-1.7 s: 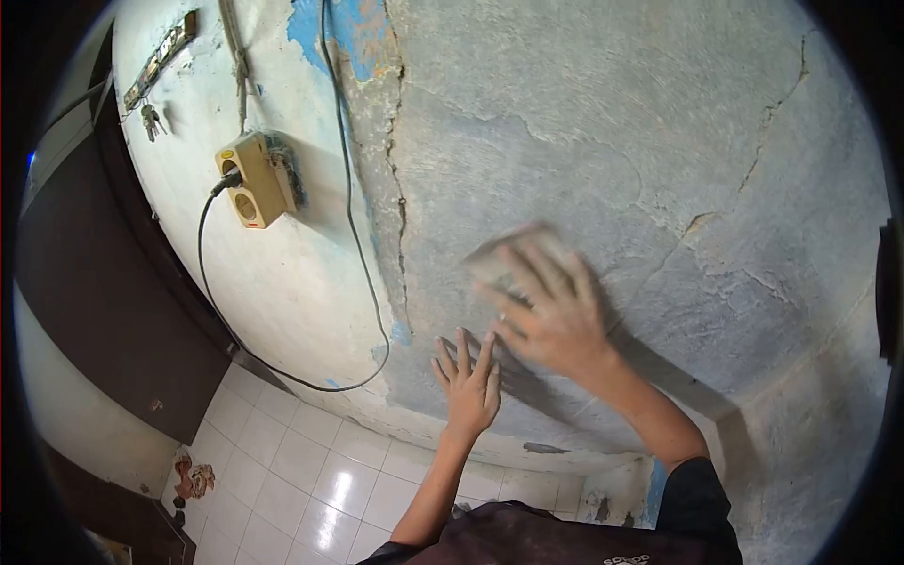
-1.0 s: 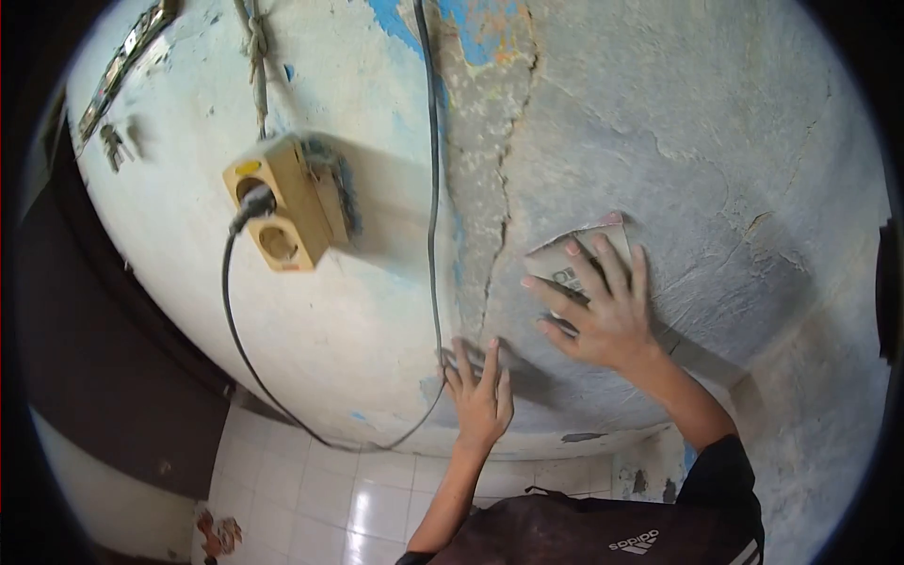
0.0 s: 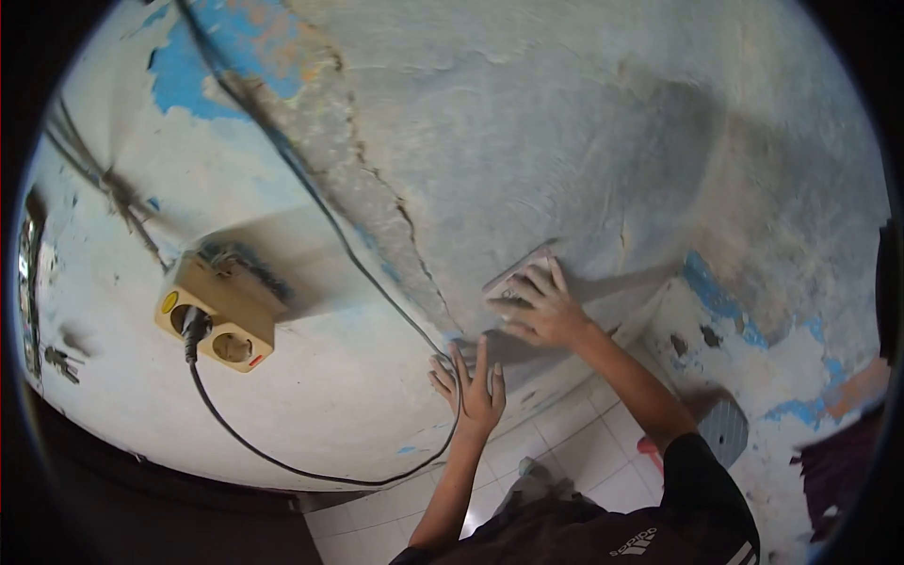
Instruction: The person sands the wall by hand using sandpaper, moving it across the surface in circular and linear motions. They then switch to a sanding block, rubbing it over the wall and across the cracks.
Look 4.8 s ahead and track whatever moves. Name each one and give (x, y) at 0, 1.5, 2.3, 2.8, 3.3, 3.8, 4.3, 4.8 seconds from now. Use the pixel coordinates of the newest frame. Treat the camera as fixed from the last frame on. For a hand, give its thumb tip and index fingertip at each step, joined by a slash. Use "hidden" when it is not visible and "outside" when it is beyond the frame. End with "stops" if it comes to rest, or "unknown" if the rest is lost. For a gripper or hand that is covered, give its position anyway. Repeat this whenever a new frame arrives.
folded sheet of sandpaper: (523, 278) (487, 407) (506, 395) (515, 387) (535, 371) (560, 361) (611, 319) (637, 281)
left hand: (498, 373)/(485, 343) (477, 419)/(486, 390) (484, 412)/(491, 384) (512, 398)/(514, 365) (542, 368)/(545, 331) (551, 363)/(554, 327) (581, 339)/(578, 304) (626, 296)/(622, 260)
right hand: (512, 323)/(496, 299) (470, 407)/(485, 404) (490, 396)/(508, 389) (486, 385)/(506, 373) (519, 365)/(533, 351) (542, 355)/(558, 353) (591, 322)/(604, 308) (615, 290)/(632, 274)

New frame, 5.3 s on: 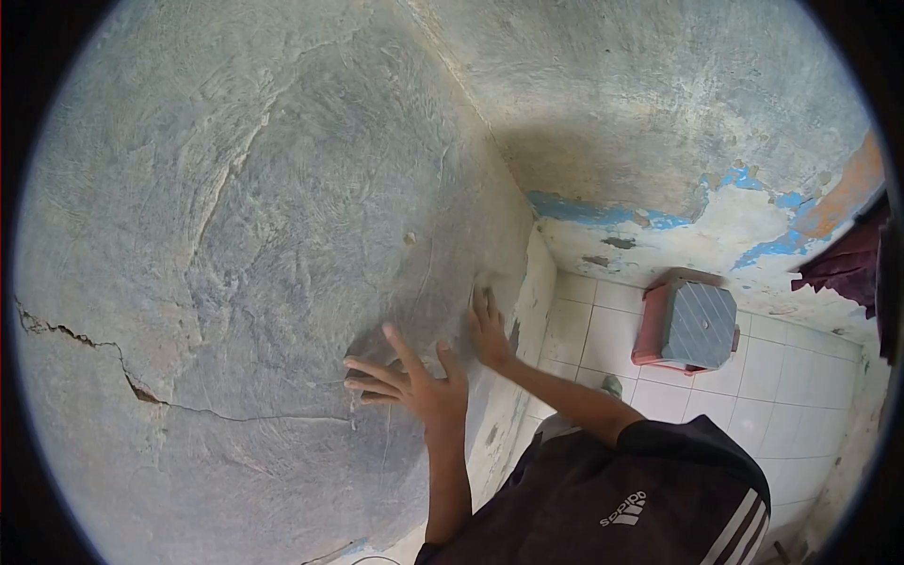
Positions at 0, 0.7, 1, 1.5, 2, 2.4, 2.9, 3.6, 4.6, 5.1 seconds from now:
folded sheet of sandpaper: (484, 294) (452, 238) (424, 125) (400, 97) (393, 118) (329, 136) (251, 140) (223, 184) (176, 316) (234, 497)
right hand: (467, 323)/(471, 294) (438, 277)/(443, 235) (416, 175)/(408, 129) (409, 146)/(389, 103) (413, 142)/(378, 107) (343, 157)/(298, 127) (271, 183)/(224, 149) (260, 240)/(195, 222) (231, 337)/(163, 350) (265, 497)/(234, 514)

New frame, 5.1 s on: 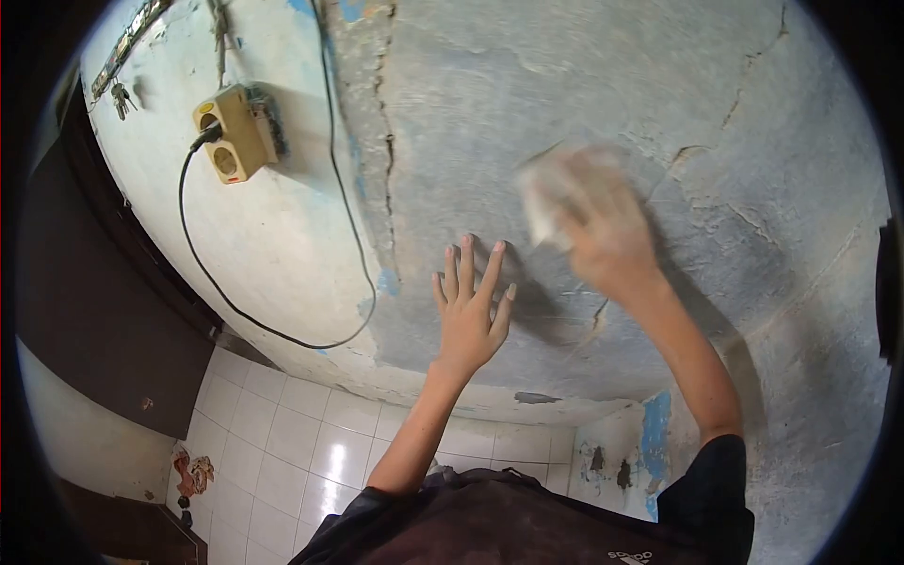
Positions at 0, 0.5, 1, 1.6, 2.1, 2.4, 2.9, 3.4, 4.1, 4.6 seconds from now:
folded sheet of sandpaper: (562, 195) (466, 189) (486, 191) (520, 251) (490, 272) (564, 287) (457, 264) (418, 247) (497, 266) (497, 275)
left hand: (508, 292)/(497, 247) (458, 266)/(418, 185) (519, 230)/(469, 163) (549, 269)/(506, 248) (533, 271)/(489, 257) (589, 298)/(557, 275) (492, 272)/(445, 251) (464, 261)/(415, 230) (507, 313)/(508, 256) (475, 314)/(487, 267)
right hand: (557, 226)/(542, 189) (473, 241)/(442, 195) (576, 237)/(563, 192) (634, 243)/(629, 206) (644, 257)/(641, 226) (647, 258)/(639, 233) (634, 244)/(627, 228) (560, 248)/(558, 220) (521, 311)/(508, 291) (509, 307)/(506, 269)

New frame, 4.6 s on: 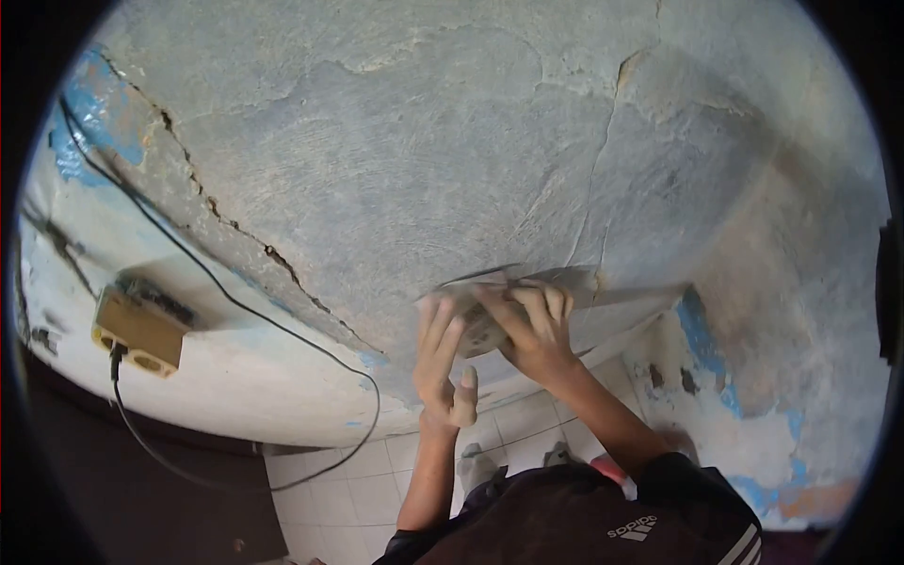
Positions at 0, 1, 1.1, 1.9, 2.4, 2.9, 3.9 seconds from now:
folded sheet of sandpaper: (473, 311) (534, 333) (482, 354) (581, 323) (637, 298) (697, 245) (831, 164)
left hand: (471, 374)/(457, 315) (431, 379)/(431, 349) (433, 375)/(435, 348) (429, 370)/(435, 342) (485, 345)/(465, 306) (627, 278)/(599, 231) (748, 269)/(747, 230)
right hand: (503, 326)/(479, 298) (494, 340)/(532, 330) (440, 363)/(467, 348) (556, 325)/(580, 318) (623, 294)/(634, 286) (664, 251)/(690, 239) (827, 191)/(829, 163)

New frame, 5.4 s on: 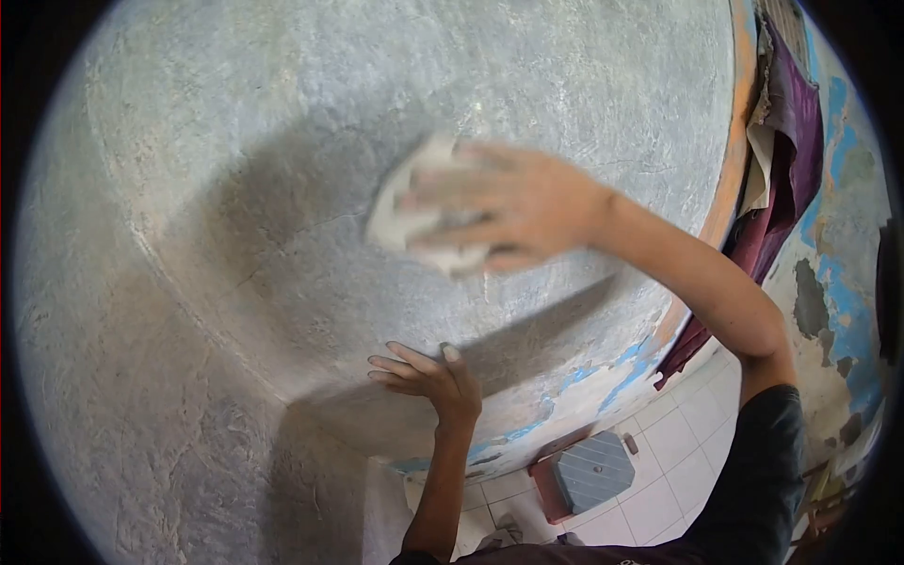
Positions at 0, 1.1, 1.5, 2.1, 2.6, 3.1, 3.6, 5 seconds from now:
folded sheet of sandpaper: (431, 206) (657, 182) (716, 121) (696, 156) (662, 164) (535, 155) (388, 189) (214, 400)
left hand: (445, 348)/(386, 346) (666, 264)/(620, 252) (699, 259)/(668, 232) (700, 286)/(684, 260) (647, 276)/(622, 253) (531, 300)/(490, 273) (395, 360)/(355, 336) outside
right hand: (480, 282)/(422, 256) (673, 189)/(662, 182) (711, 158)/(717, 134) (701, 174)/(701, 152) (669, 176)/(665, 173) (559, 187)/(525, 183) (414, 240)/(360, 229) (226, 442)/(200, 411)

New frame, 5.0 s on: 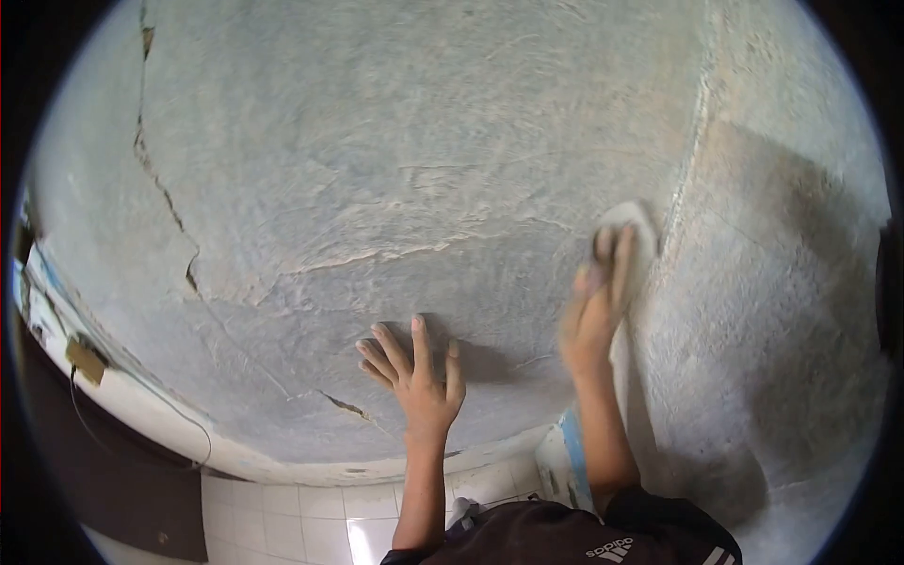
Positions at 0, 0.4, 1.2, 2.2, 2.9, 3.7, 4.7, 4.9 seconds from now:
folded sheet of sandpaper: (623, 246) (570, 313) (348, 336) (291, 296) (280, 349) (166, 356) (197, 377) (221, 397)
left hand: (451, 349)/(411, 317) (463, 367)/(425, 336) (294, 406)/(266, 372) (291, 416)/(262, 384) (267, 414)/(239, 388) (191, 415)/(172, 389) (215, 426)/(189, 399) (223, 435)/(199, 407)
right hand: (589, 272)/(601, 231) (536, 327)/(561, 287) (329, 363)/(334, 319) (273, 346)/(276, 295) (273, 395)/(268, 352) (172, 393)/(161, 357) (196, 403)/(186, 374) (214, 415)/(216, 392)

